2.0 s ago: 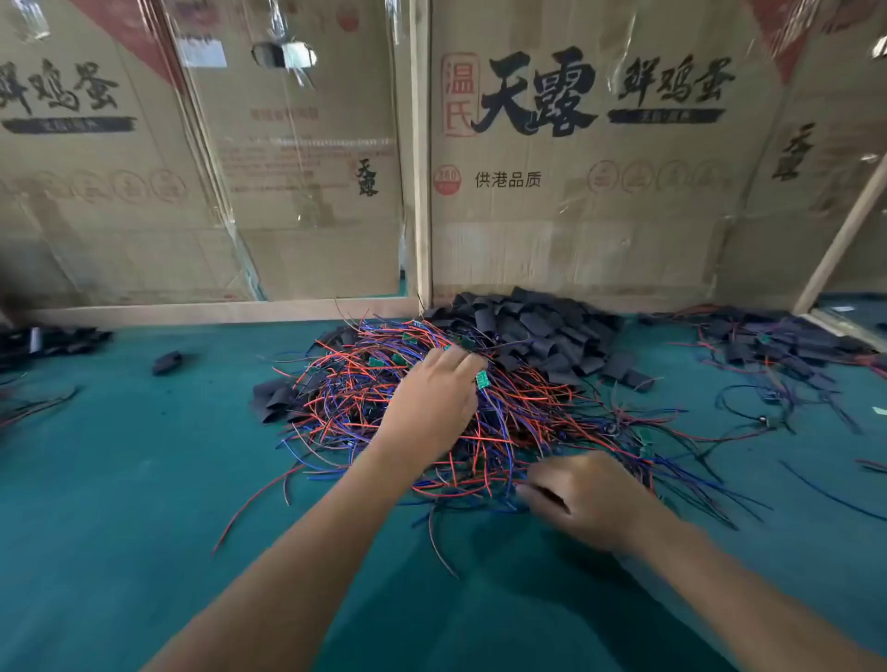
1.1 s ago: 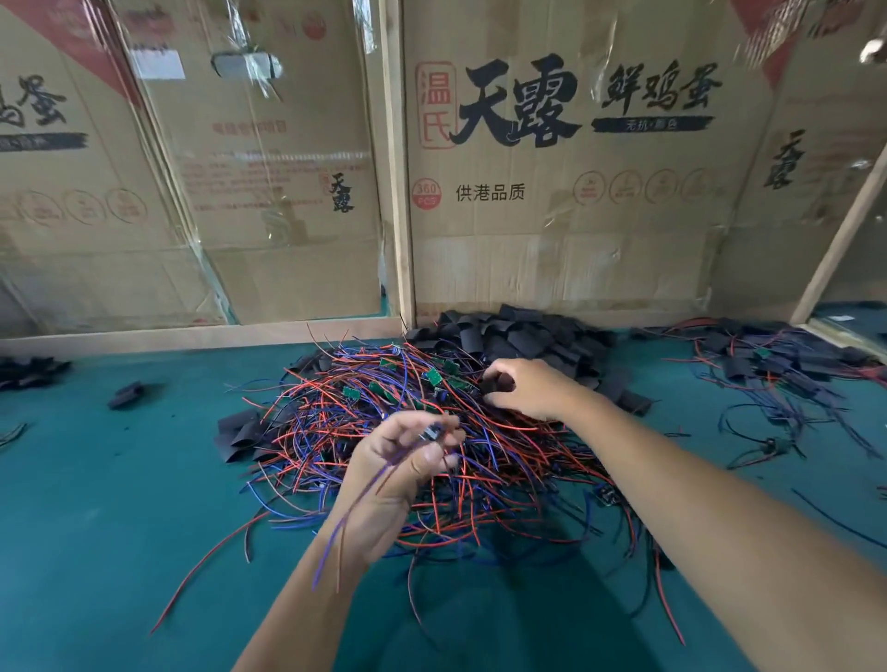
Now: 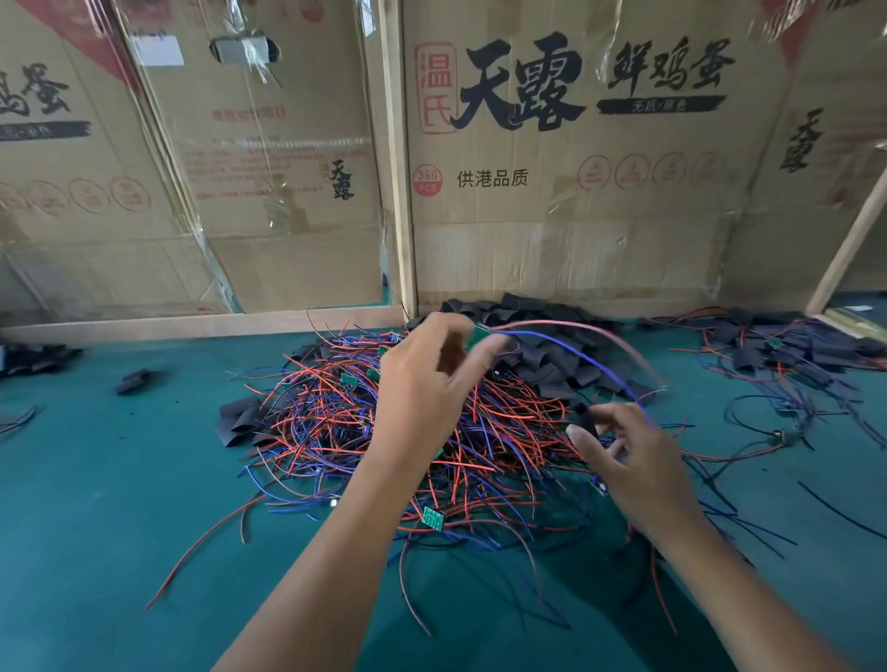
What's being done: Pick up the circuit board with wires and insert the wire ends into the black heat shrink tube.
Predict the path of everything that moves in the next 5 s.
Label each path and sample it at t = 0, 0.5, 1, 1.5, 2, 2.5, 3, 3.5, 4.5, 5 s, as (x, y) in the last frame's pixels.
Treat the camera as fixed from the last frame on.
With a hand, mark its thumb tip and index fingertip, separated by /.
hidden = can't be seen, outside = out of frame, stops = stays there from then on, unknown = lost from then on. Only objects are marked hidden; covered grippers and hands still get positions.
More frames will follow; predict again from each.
small green circuit board with wires: (478, 337) (418, 427) (378, 406) (333, 397) (346, 397) (379, 403) (485, 451) (487, 449) (491, 460) (500, 466)
black heat shrink tube: (582, 420) (518, 452) (504, 483) (498, 491) (491, 491) (498, 479) (508, 469) (511, 459) (511, 461) (518, 472)
left hand: (493, 336)/(472, 345) (406, 419)/(441, 419) (368, 401)/(393, 399) (318, 391)/(343, 382) (330, 394)/(355, 386) (367, 398)/(393, 398) (474, 450)/(481, 435) (477, 457)/(479, 448) (484, 456)/(488, 462) (491, 459)/(498, 468)
right hand: (574, 434)/(578, 422) (509, 474)/(503, 452) (500, 478)/(486, 489) (488, 518)/(491, 488) (482, 518)/(479, 484) (481, 505)/(493, 484) (490, 489)/(501, 464) (502, 477)/(507, 451) (499, 474)/(499, 456) (499, 480)/(498, 461)

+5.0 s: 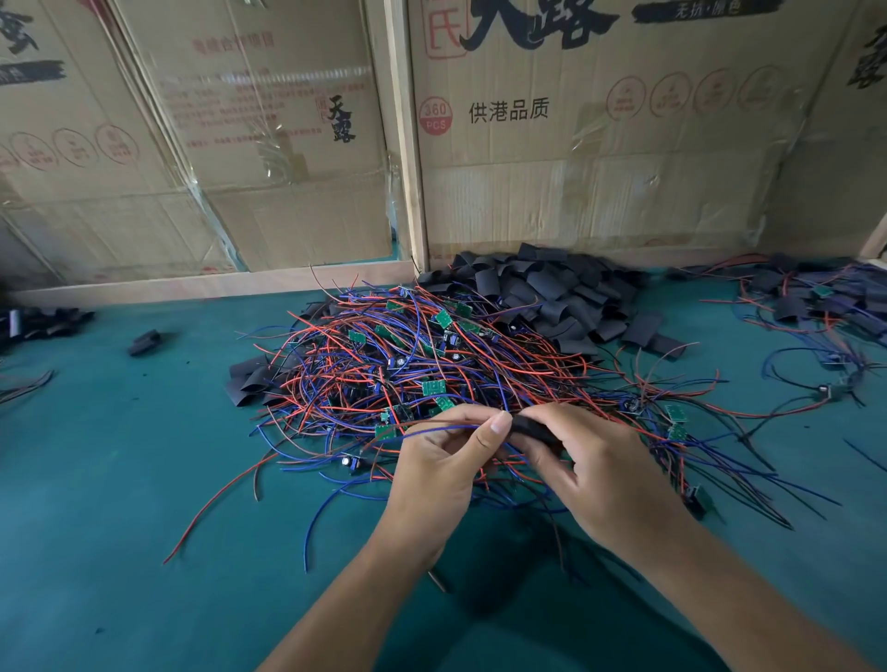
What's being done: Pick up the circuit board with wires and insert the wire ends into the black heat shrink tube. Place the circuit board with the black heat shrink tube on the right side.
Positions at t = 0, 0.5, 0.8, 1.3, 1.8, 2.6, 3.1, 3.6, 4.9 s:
small green circuit board with wires: (516, 424) (610, 354) (741, 285) hidden hidden hidden hidden hidden hidden
black heat shrink tube: (535, 431) (626, 358) (749, 288) hidden hidden hidden hidden hidden hidden
small green circuit board with wires: hidden hidden hidden hidden hidden (446, 407) (446, 407) (449, 411) (468, 396)
black heat shrink tube: (665, 346) (665, 346) (665, 346) (669, 343) (675, 296) (528, 437) (557, 420) (558, 419) (622, 391)
left hand: (505, 417)/(513, 426) (502, 417)/(504, 409) (496, 417)/(509, 427) (507, 430)/(526, 452) (503, 426)/(515, 429) (554, 463)/(533, 374) (449, 385)/(436, 361) (448, 414)/(453, 399) (473, 395)/(479, 375)
right hand: (515, 439)/(514, 420) (603, 364)/(607, 346) (737, 290)/(754, 290) (655, 351)/(672, 343) (697, 299)/(682, 321) (517, 417)/(499, 429) (548, 401)/(527, 410) (547, 402)/(528, 410) (612, 370)/(595, 374)

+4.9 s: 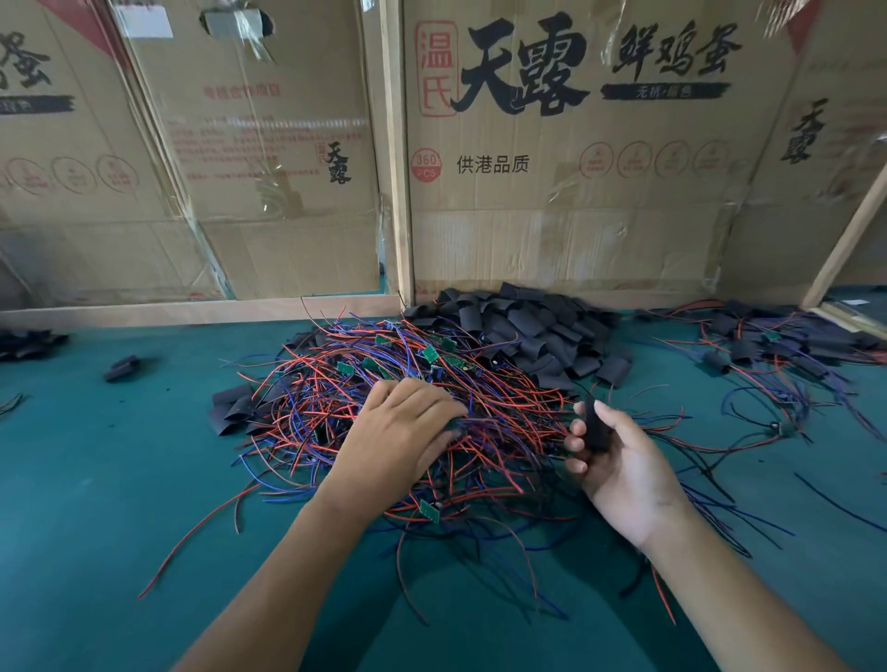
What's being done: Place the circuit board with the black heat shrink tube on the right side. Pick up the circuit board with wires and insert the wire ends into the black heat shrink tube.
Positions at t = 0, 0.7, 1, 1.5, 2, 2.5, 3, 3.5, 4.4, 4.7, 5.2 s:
small green circuit board with wires: (455, 428) (438, 304) (415, 381) (369, 358) (346, 343) (321, 326) (342, 334) (364, 346) (492, 415) (504, 420) (499, 441)
black heat shrink tube: (596, 425) (586, 430) (584, 430) (591, 426) (576, 426) (542, 429) (535, 434) (527, 441) (527, 438) (532, 437) (524, 450)
left hand: (457, 427)/(464, 408) (441, 305)/(451, 296) (426, 364)/(427, 387) (378, 357)/(374, 341) (347, 350)/(361, 337) (331, 329)/(337, 319) (349, 342)/(360, 330) (379, 347)/(384, 341) (506, 426)/(494, 409) (497, 420)/(500, 412) (503, 436)/(491, 438)
right hand: (587, 405)/(571, 409) (579, 411)/(564, 420) (573, 410)/(557, 416) (580, 407)/(569, 412) (583, 404)/(540, 407) (528, 444)/(522, 403) (517, 451)/(523, 416) (508, 460)/(514, 416) (510, 454)/(513, 412) (514, 453)/(518, 411) (510, 461)/(509, 421)

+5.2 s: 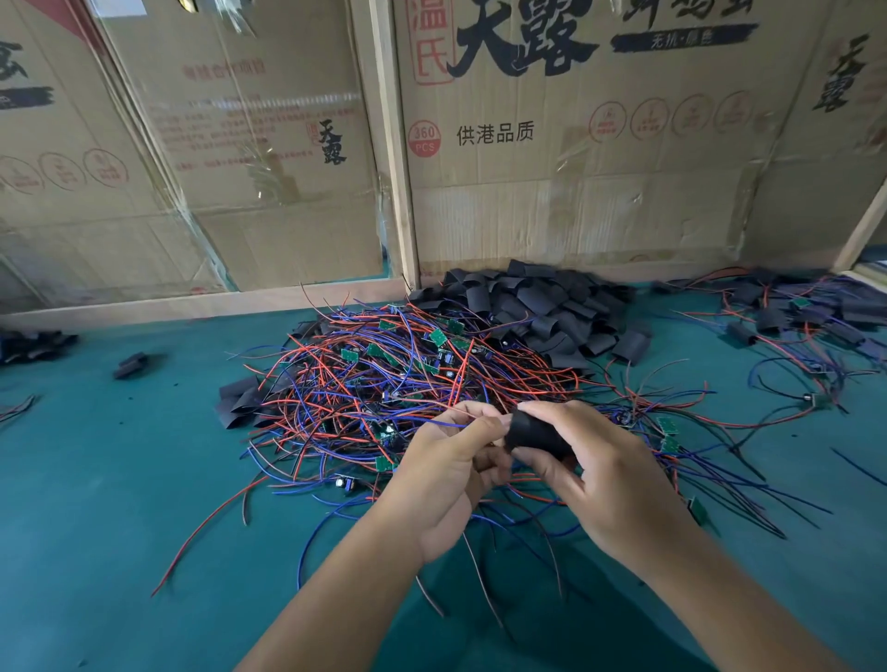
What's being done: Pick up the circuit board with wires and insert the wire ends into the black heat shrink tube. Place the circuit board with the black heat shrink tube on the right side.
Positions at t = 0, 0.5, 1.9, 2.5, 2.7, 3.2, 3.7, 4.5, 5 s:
small green circuit board with wires: hidden hidden hidden hidden hidden hidden hidden (302, 332) (349, 353)
black heat shrink tube: hidden hidden (612, 320) (598, 313) (516, 418) (559, 428) (568, 416) (570, 414) (554, 413)
left hand: (515, 421)/(502, 423) (509, 434)/(521, 433) (472, 397)/(485, 405) (479, 409)/(484, 415) (547, 460)/(516, 383) (437, 429)/(412, 437) (441, 434)/(419, 442) (293, 325)/(298, 335) (347, 331)/(347, 344)
right hand: (523, 447)/(521, 405) (522, 455)/(518, 409) (606, 317)/(611, 311) (606, 316)/(616, 350) (521, 418)/(523, 445) (552, 413)/(533, 412) (563, 405)/(539, 408) (565, 405)/(542, 409) (534, 434)/(546, 399)

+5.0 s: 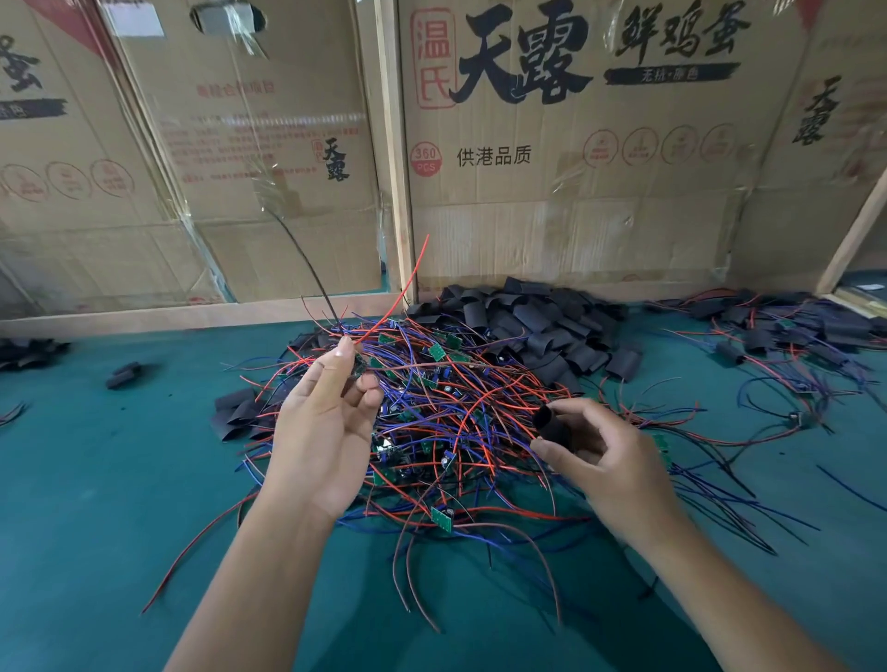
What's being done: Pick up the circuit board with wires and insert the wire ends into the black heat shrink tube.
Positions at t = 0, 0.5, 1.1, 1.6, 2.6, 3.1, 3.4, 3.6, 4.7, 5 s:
small green circuit board with wires: (353, 366) (400, 377) (405, 380) (443, 404) (515, 449) (517, 443) (507, 450) (456, 460) (459, 464) (482, 461)
black heat shrink tube: (552, 428) (521, 446) (489, 490) (517, 499) (551, 452) (550, 447) (536, 452) (520, 467) (511, 475) (523, 475)
left hand: (352, 344)/(352, 357) (397, 357)/(402, 373) (397, 354)/(407, 378) (508, 437)/(510, 440) (483, 427)/(472, 457) (478, 422)/(469, 452) (499, 442)/(487, 467) (462, 428)/(455, 440) (496, 486)/(476, 467) (511, 471)/(480, 460)
right hand: (532, 448)/(543, 414) (508, 466)/(512, 420) (470, 505)/(476, 471) (500, 518)/(495, 481) (528, 471)/(533, 436) (529, 467)/(536, 433) (516, 468)/(524, 431) (501, 484)/(506, 447) (497, 489)/(496, 452) (501, 491)/(494, 453)

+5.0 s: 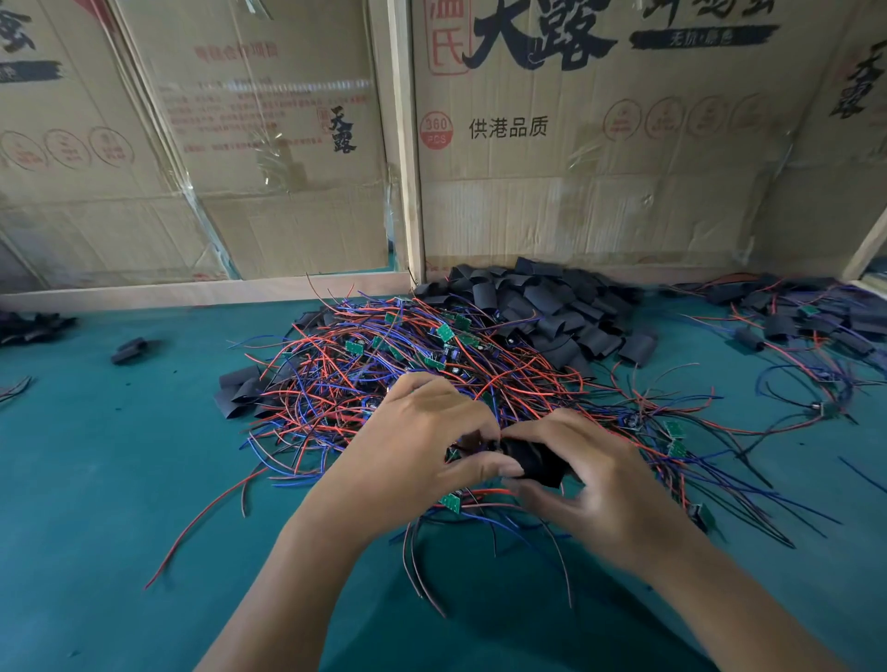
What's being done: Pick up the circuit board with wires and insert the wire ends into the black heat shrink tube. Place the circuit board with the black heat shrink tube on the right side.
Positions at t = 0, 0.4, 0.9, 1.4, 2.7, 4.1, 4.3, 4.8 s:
small green circuit board with wires: (491, 445) (512, 434) (509, 439) (506, 452) hidden hidden hidden hidden
black heat shrink tube: (534, 460) (546, 446) (542, 448) (534, 457) hidden hidden hidden hidden
black heat shrink tube: (638, 348) (638, 348) (638, 348) (638, 348) (639, 346) (535, 430) (584, 413) (595, 413)
left hand: (521, 456)/(488, 443) (510, 452)/(496, 441) (490, 454)/(503, 444) (502, 451)/(491, 447) (402, 369)/(403, 389) (509, 462)/(512, 397) (430, 428)/(445, 424) (474, 494)/(470, 471)
right hand: (510, 476)/(504, 437) (524, 461)/(518, 422) (524, 465)/(516, 417) (513, 479)/(506, 424) (666, 360)/(655, 353) (500, 426)/(490, 379) (559, 408)/(537, 406) (569, 404)/(557, 415)

